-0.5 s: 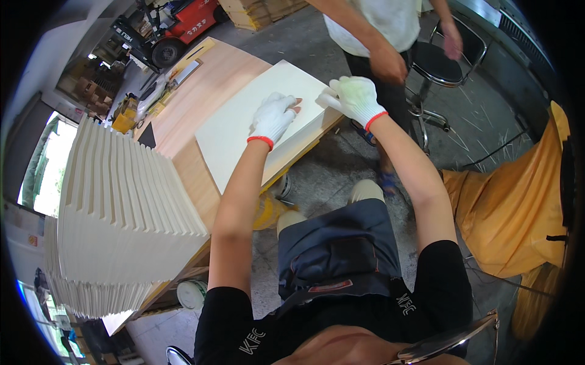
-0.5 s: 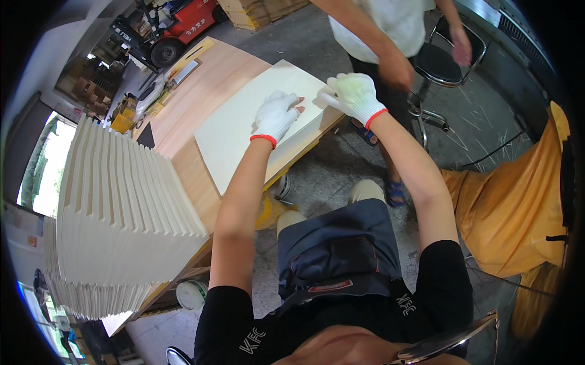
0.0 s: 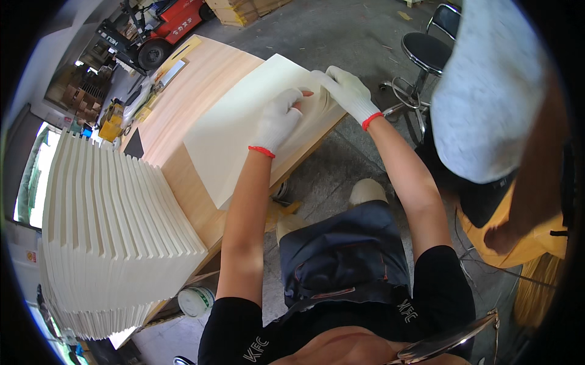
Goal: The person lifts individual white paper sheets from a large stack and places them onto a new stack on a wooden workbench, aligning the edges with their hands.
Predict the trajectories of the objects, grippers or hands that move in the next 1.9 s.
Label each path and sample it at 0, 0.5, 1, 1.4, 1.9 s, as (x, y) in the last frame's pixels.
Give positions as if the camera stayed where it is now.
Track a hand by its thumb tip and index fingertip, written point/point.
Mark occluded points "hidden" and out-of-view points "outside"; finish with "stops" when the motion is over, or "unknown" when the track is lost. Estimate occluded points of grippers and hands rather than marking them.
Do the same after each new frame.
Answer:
left hand: (297, 107)/(306, 100) (313, 113)/(311, 97) (304, 106)/(309, 91) (314, 113)/(309, 97) (299, 103)/(306, 88)

